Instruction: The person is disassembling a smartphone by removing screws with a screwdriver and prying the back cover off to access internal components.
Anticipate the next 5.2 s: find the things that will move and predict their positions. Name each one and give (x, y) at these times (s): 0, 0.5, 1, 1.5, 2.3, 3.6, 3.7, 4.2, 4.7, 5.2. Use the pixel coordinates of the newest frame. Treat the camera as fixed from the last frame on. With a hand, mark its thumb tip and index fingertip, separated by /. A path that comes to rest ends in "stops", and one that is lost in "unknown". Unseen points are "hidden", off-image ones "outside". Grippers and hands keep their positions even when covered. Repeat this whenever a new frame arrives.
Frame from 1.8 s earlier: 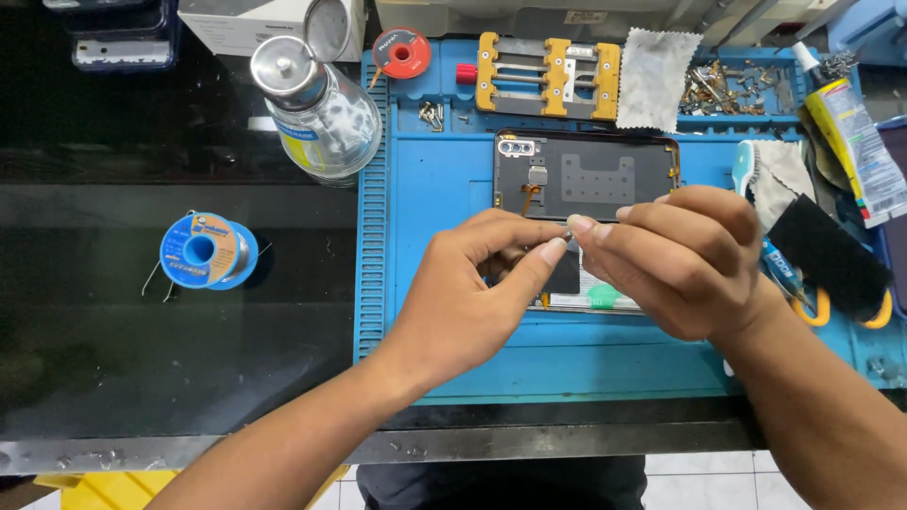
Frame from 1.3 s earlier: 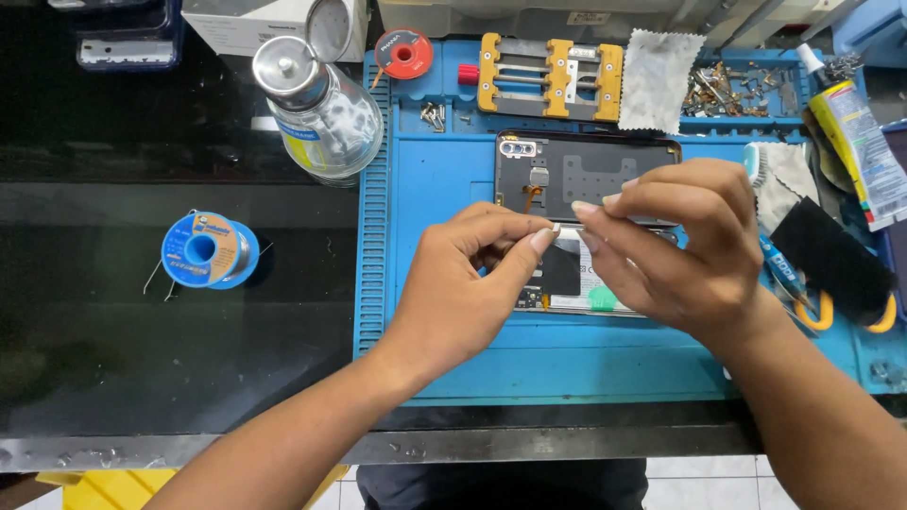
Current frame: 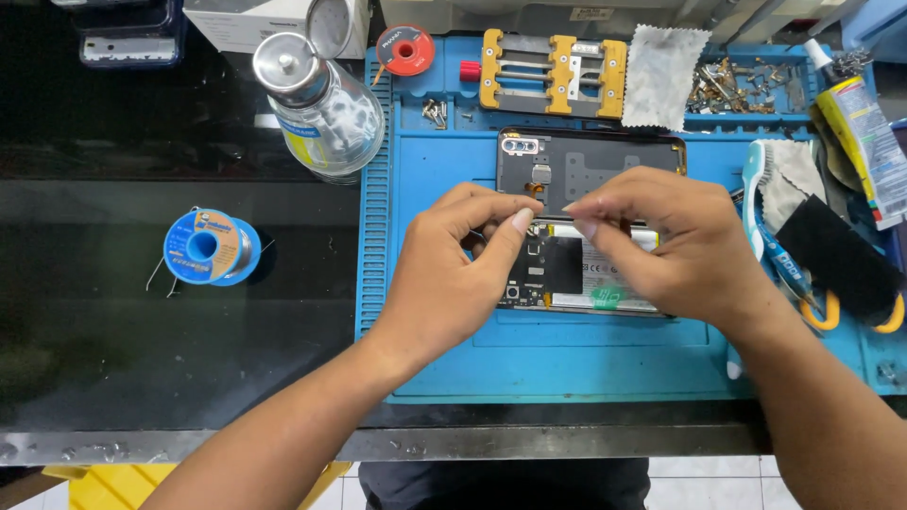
tiny metal connector bracket: hidden (548, 218) (539, 222) (557, 204) (552, 214) (531, 227) stops
left hand: (523, 219)/(544, 208) (513, 204)/(535, 199) (508, 200)/(531, 195) (544, 213)/(560, 215) (544, 215)/(553, 228) (495, 177)/(513, 183) stops
right hand: (587, 223)/(575, 215) (565, 227)/(549, 214) (557, 220)/(545, 215) (571, 202)/(565, 190) (565, 216)/(561, 198) (546, 224)/(541, 213) (545, 223)/(542, 214) (544, 221)/(546, 213) stops

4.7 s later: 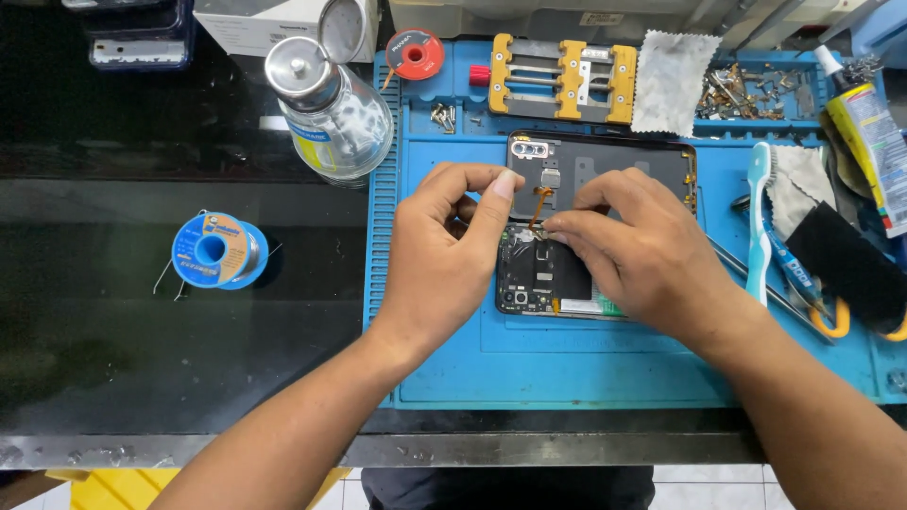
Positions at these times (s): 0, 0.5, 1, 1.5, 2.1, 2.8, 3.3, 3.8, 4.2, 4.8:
red and black phone back cover: (601, 178) (601, 178) (601, 178) (601, 178) (601, 178) (601, 178) (603, 181) (614, 177) (614, 188) (621, 241)
left hand: (507, 183)/(525, 189) (507, 183)/(525, 189) (508, 185)/(526, 191) (505, 184)/(523, 190) (506, 182)/(523, 189) (511, 189)/(521, 202) (518, 192)/(502, 139) (516, 199)/(514, 137) (514, 200)/(525, 160) (481, 246)/(528, 230)
right hand: (561, 227)/(555, 222) (557, 225)/(560, 220) (555, 227)/(564, 224) (567, 229)/(561, 227) (582, 229)/(559, 229) (585, 226)/(558, 228) (626, 187)/(619, 156) (670, 154)/(677, 122) (663, 172)/(669, 134) (681, 268)/(643, 239)

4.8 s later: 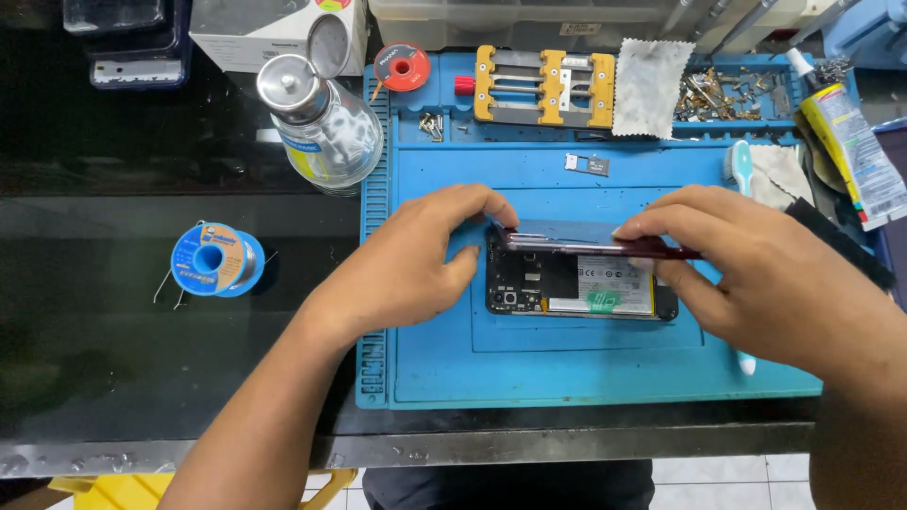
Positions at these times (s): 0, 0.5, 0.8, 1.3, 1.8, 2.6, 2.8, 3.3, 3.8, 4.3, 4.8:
red and black phone back cover: (601, 239) (594, 264) (590, 268) (583, 270) (582, 270) (592, 259) (593, 258) (596, 248) (590, 201) (538, 239) (544, 236)
phone body with battery: (582, 279) (582, 279) (582, 279) hidden hidden (597, 294) (598, 292) (596, 274) (590, 216) (524, 252) (533, 255)
left hand: (465, 247)/(511, 231) (517, 321)/(518, 255) (508, 332)/(513, 260) (504, 342)/(519, 269) (506, 335)/(521, 267) (536, 317)/(541, 258) (537, 316)/(540, 256) (535, 292)/(546, 235) (515, 208)/(419, 108) (542, 239)/(452, 130) (550, 256)/(459, 125)
right hand: (660, 264)/(623, 237) (628, 318)/(603, 260) (628, 328)/(602, 259) (623, 338)/(597, 271) (620, 327)/(604, 272) (637, 301)/(616, 250) (604, 311)/(590, 261) (612, 293)/(595, 228) (628, 238)/(629, 199) (610, 318)/(569, 242) (624, 318)/(579, 247)

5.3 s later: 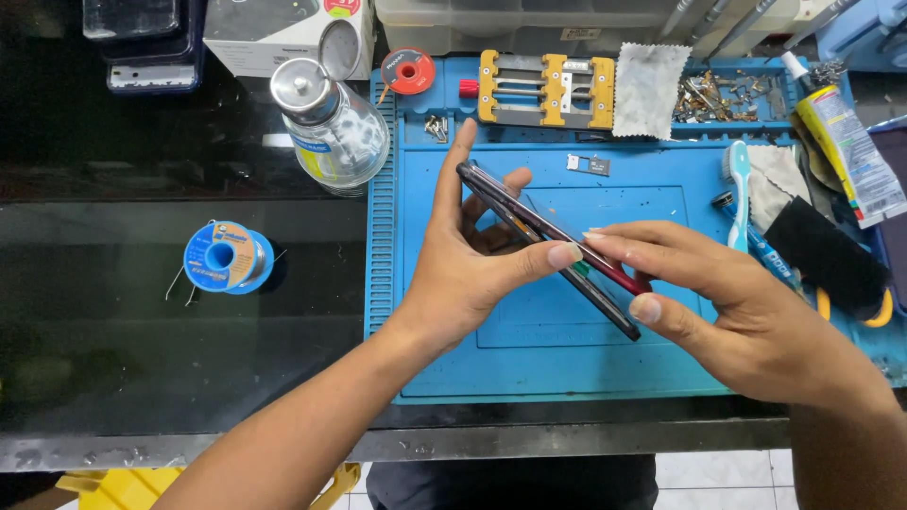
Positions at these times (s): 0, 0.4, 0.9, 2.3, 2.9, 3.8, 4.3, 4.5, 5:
red and black phone back cover: (558, 229) (551, 233) (565, 250) (537, 230) (540, 231) (567, 248) (571, 276) stops
phone body with battery: (548, 254) (546, 250) (558, 274) (532, 237) (536, 238) (559, 275) (567, 289) stops
left hand: (562, 255)/(473, 126) (554, 242)/(483, 134) (581, 300)/(511, 139) (554, 247)/(471, 150) (547, 236)/(477, 155) (565, 300)/(525, 171) (513, 328)/(533, 228) (515, 327)/(529, 227) (528, 335)/(535, 229)
right hand: (638, 306)/(589, 243) (627, 311)/(583, 244) (624, 302)/(597, 254) (583, 288)/(575, 244) (589, 287)/(585, 243) (602, 346)/(615, 271) (626, 342)/(615, 285) (617, 343)/(608, 281) (636, 343)/(617, 277)

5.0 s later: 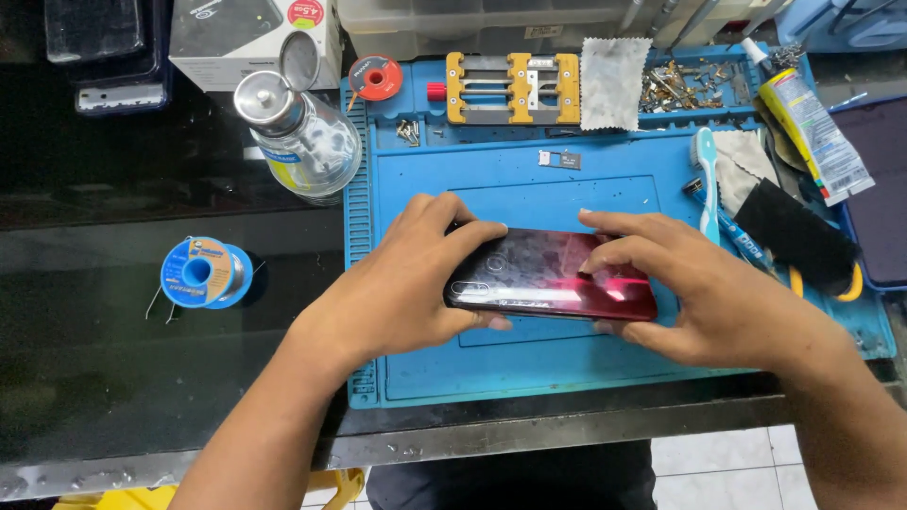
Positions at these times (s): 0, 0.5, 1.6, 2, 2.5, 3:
red and black phone back cover: (550, 273) (556, 271) (571, 220) (562, 194) (559, 188) (554, 182)
light blue and white toothbrush: (710, 231) (710, 231) (710, 231) (711, 237) (720, 240) (743, 228)
left hand: (505, 333)/(505, 228) (492, 342)/(505, 238) (480, 221)/(475, 209) (470, 200)/(472, 161) (468, 202)/(470, 138) (467, 202)/(459, 134)
right hand: (613, 334)/(589, 270) (631, 335)/(596, 262) (701, 243)/(712, 180) (704, 261)/(710, 219) (715, 266)/(714, 217) (736, 244)/(734, 206)

